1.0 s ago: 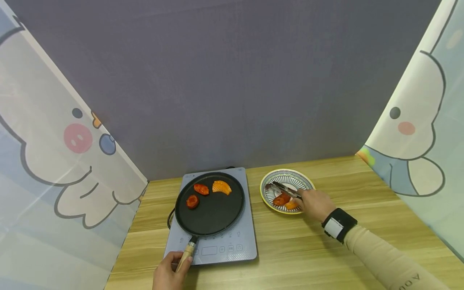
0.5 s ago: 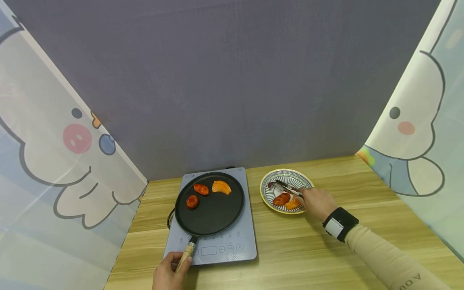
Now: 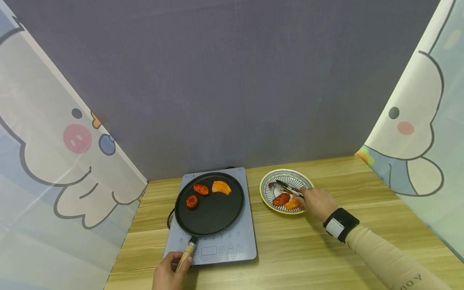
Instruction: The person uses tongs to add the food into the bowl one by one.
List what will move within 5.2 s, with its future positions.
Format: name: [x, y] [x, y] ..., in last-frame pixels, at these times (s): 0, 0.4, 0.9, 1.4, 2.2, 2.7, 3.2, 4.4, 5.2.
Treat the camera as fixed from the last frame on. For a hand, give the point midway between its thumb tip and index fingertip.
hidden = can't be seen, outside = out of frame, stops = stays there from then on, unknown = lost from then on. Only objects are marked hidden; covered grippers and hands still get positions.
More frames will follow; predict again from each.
metal tongs: [291, 189] [291, 187] [288, 183] [284, 182] [274, 184] [263, 186] [253, 189] [240, 194] [233, 197]
dark red curved food piece: [273, 184] [272, 182] [268, 178] [263, 177] [252, 178] [242, 181] [234, 184] [215, 197] [212, 199]
right hand: [303, 202] [302, 199] [300, 195] [296, 196] [284, 196] [276, 200] [266, 201] [253, 206] [243, 206]

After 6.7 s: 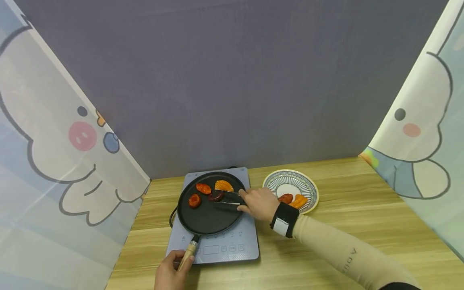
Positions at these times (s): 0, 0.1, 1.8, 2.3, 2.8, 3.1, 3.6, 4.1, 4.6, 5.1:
metal tongs: [231, 200] [230, 198] [241, 205] [243, 202] [256, 198] [265, 198] [280, 198] [292, 203] [296, 203] [297, 203]
right hand: [240, 205] [240, 205] [250, 212] [253, 208] [266, 206] [276, 206] [294, 205] [306, 211] stops

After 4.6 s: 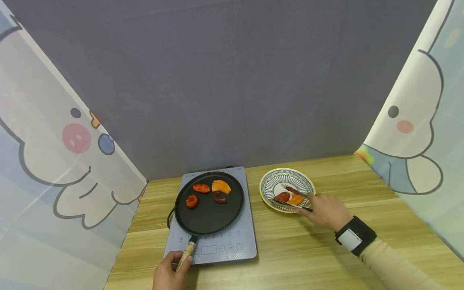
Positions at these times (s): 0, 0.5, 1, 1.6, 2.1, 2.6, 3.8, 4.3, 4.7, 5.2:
metal tongs: [294, 201] [294, 201] [290, 197] [292, 198] [291, 198] [292, 197] [290, 195] [288, 191] [278, 190] [265, 191]
red-brown chicken wing: [282, 197] [282, 196] [279, 193] [278, 193] [277, 192] [277, 191] [275, 189] [273, 183] [263, 182] [249, 185]
right hand: [306, 209] [306, 211] [299, 208] [300, 206] [299, 206] [301, 207] [299, 205] [298, 201] [290, 200] [275, 201]

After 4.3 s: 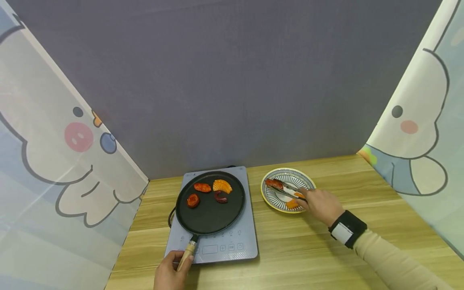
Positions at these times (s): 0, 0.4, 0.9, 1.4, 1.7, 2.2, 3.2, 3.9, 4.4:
metal tongs: [289, 191] [280, 190] [266, 191] [252, 196] [246, 199] [232, 208] [217, 221] stops
red-brown chicken wing: [274, 184] [264, 182] [250, 185] [237, 191] [229, 194] [216, 203] [200, 216] stops
right hand: [300, 202] [291, 200] [276, 201] [263, 205] [256, 209] [242, 217] [226, 231] stops

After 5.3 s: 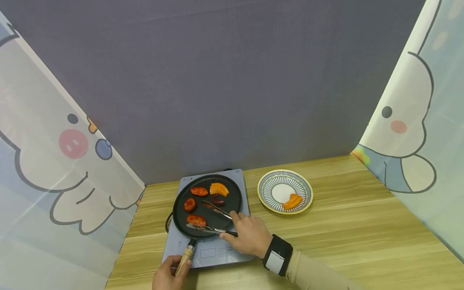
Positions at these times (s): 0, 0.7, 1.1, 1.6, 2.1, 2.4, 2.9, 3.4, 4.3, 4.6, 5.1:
metal tongs: [216, 223] [234, 217] [246, 213] [267, 212] [286, 209] [300, 212] [305, 210] [305, 209] [303, 203] [300, 202] [297, 199]
right hand: [225, 228] [244, 224] [256, 221] [276, 221] [298, 220] [309, 221] [318, 223] [318, 222] [314, 214] [312, 219] [310, 211]

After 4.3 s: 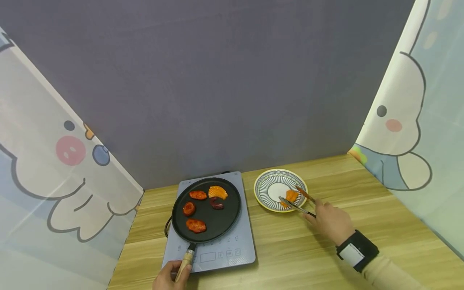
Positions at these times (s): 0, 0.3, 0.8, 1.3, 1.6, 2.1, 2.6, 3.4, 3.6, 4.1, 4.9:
metal tongs: [302, 204] [298, 203] [296, 200] [295, 199] [292, 198] [291, 202] [290, 196] [288, 193] [289, 193] [286, 196] [283, 195]
orange food slice: [291, 197] [290, 197] [288, 196] [285, 195] [283, 194] [283, 194] [278, 191] [274, 191] [274, 191] [270, 188] [270, 189]
right hand: [313, 214] [312, 219] [309, 212] [307, 215] [304, 210] [303, 217] [301, 208] [300, 207] [300, 205] [298, 211] [293, 206]

